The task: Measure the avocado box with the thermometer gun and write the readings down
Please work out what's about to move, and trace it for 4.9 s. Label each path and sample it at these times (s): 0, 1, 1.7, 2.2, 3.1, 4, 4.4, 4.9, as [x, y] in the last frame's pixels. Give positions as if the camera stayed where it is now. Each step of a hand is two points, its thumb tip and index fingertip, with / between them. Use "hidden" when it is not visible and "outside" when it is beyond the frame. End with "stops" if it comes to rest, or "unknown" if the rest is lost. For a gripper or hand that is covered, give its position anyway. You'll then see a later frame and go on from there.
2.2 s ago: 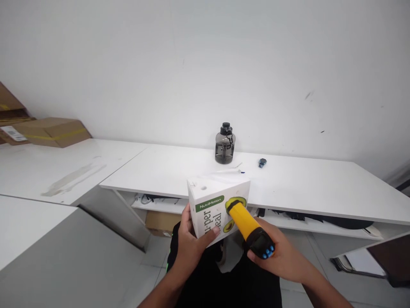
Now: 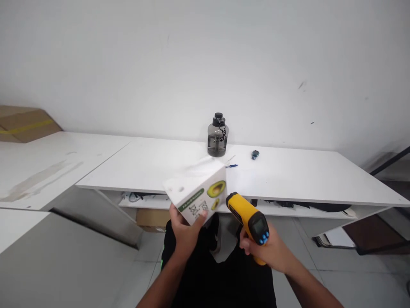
white avocado meal box: [197, 189] [181, 167] [181, 167] [177, 159] [174, 157] stops
yellow thermometer gun: [249, 221] [239, 204] [238, 205] [213, 175] [195, 174] [192, 172] stops
blue pen: [231, 166] [231, 166] [231, 166] [231, 166] [231, 166] [222, 165] [235, 162] [237, 162]
left hand: [204, 210]/[180, 198] [191, 182]/[164, 179] [192, 183]/[165, 178] [185, 172]/[162, 167] [181, 170]/[160, 165] [164, 172]/[151, 166] [228, 201]/[225, 186] [222, 196]/[223, 186]
right hand: [240, 242]/[244, 238] [230, 209]/[234, 205] [228, 212]/[232, 207] [210, 187]/[215, 173] [196, 182]/[200, 168] [229, 166]/[228, 164] [230, 157]/[227, 165] [227, 165]/[227, 166]

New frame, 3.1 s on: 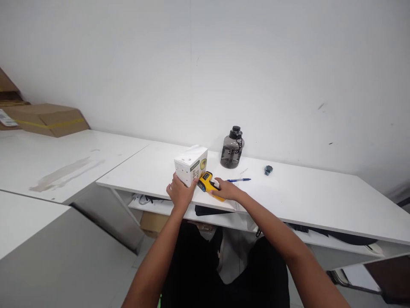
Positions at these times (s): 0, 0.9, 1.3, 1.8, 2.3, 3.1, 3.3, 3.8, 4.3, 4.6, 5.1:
blue pen: [239, 180] [236, 178] [253, 177] [253, 178] [251, 176] [250, 176] [251, 176] [251, 176] [251, 176] [251, 176] [256, 177]
left hand: [196, 179]/[176, 172] [181, 180]/[168, 172] [241, 218]/[238, 201] [234, 211]/[236, 201] stops
right hand: [210, 193]/[214, 179] [242, 180]/[240, 178] [246, 171]/[241, 178] [241, 178]/[241, 179] [241, 180]/[241, 184] [241, 181]/[241, 185] [241, 181]/[241, 184] [242, 181]/[242, 184] [242, 180]/[243, 184] [242, 181]/[242, 184] [246, 174]/[245, 176]

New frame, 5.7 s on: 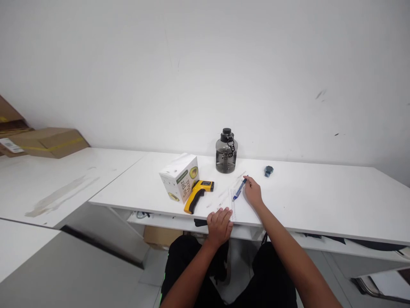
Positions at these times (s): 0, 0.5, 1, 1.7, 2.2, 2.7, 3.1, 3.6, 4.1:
white avocado meal box: [180, 177] [180, 177] [180, 177] [180, 178] [181, 178] [180, 178] [178, 183] [200, 245] [205, 249]
yellow thermometer gun: [197, 192] [197, 192] [197, 192] [197, 192] [198, 192] [203, 190] [213, 199] [259, 276] [260, 293]
blue pen: [240, 189] [232, 188] [232, 190] [232, 194] stops
left hand: [230, 222]/[232, 211] [230, 223]/[232, 211] [178, 190]/[153, 182] [186, 192]/[166, 184] [186, 195]/[167, 185] [186, 195]/[168, 187] [181, 195]/[171, 188] [181, 273]/[175, 224] [181, 292]/[174, 225]
right hand: [248, 182]/[243, 177] [244, 181]/[241, 178] [238, 184]/[238, 182] [233, 177]/[235, 172] [192, 189]/[202, 196] [194, 198]/[201, 194] [207, 214]/[209, 202] outside outside/[251, 275]

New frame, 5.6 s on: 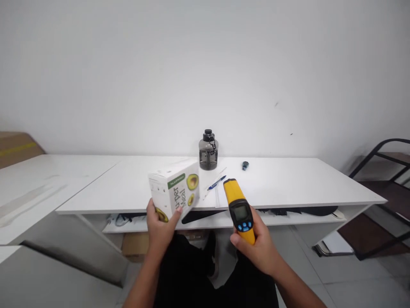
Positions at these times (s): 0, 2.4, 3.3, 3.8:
white avocado meal box: [175, 191] [174, 177] [163, 179] [163, 179]
yellow thermometer gun: [239, 210] [187, 183] stops
blue pen: [216, 183] [216, 183] [229, 178] [227, 175]
left hand: [179, 207]/[159, 195] [182, 193]/[155, 188] [217, 211]/[216, 199] [216, 211]/[217, 204]

